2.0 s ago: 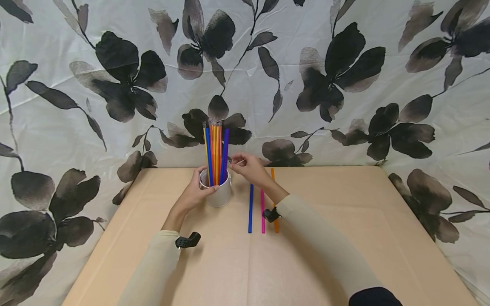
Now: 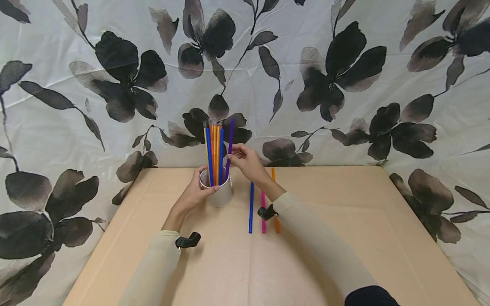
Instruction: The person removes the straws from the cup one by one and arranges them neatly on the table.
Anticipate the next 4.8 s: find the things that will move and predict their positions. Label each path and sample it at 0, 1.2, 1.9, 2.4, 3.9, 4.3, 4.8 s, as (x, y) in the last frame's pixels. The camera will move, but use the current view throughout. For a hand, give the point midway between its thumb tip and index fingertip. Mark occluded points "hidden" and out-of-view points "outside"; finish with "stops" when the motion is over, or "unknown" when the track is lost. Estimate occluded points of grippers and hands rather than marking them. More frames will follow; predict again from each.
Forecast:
purple straw: (230, 150) (250, 139) (270, 156) (280, 173) (289, 199) (287, 201) (285, 201)
right hand: (226, 153) (248, 135) (268, 148) (278, 163) (286, 188) stops

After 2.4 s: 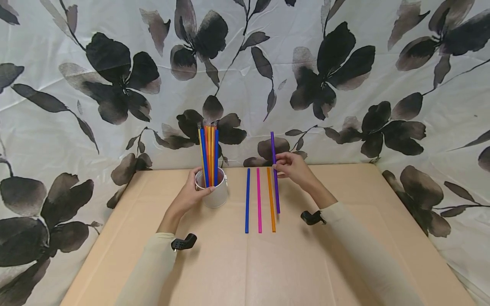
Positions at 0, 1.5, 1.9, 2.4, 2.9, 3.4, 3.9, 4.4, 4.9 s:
purple straw: (276, 173) (285, 198) (282, 200) stops
right hand: (273, 163) (282, 187) (281, 189) (280, 189) (280, 189) (280, 189) (279, 180) (267, 171) (253, 165)

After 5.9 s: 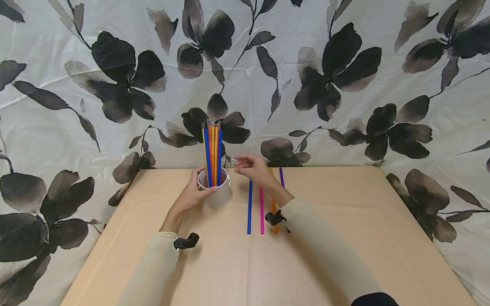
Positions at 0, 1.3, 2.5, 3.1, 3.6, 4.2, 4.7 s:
blue straw: (220, 158) (219, 156) (224, 153) (229, 146) (233, 141) (244, 140) (257, 155)
right hand: (234, 164) (218, 157) (222, 152) (227, 143) (233, 134) (244, 131) (256, 144)

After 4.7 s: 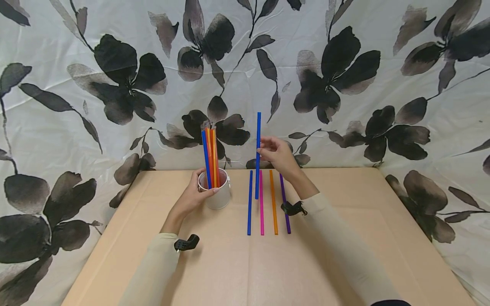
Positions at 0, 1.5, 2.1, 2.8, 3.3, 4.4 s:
blue straw: (258, 156) (292, 178) (298, 189) (298, 200) stops
right hand: (257, 145) (291, 166) (296, 176) (295, 187) (294, 187) (291, 179)

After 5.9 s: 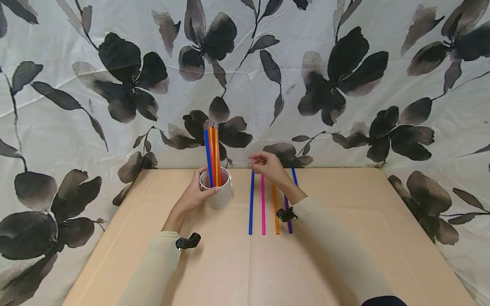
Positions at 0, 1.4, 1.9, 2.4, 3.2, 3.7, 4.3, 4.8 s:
red-orange straw: (216, 157) (216, 157) (216, 157) (217, 159) (215, 159) (217, 154) (221, 136) (228, 118)
right hand: (248, 163) (217, 161) (212, 160) (215, 159) (212, 160) (213, 151) (218, 128) (224, 111)

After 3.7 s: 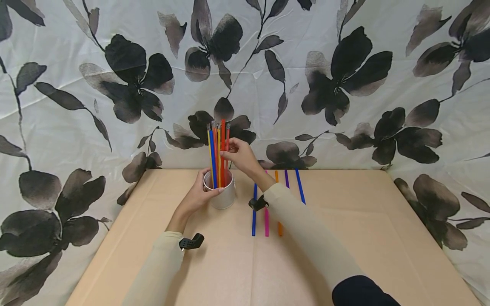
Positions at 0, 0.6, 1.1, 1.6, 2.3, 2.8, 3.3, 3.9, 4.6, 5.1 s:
red-orange straw: (223, 152) (227, 134) (234, 117) (244, 118) (262, 139) (275, 154) (289, 170) (305, 184) (314, 193) (318, 197)
right hand: (219, 149) (225, 127) (232, 110) (241, 110) (260, 128) (273, 141) (287, 157) (303, 170) (312, 178) (315, 183)

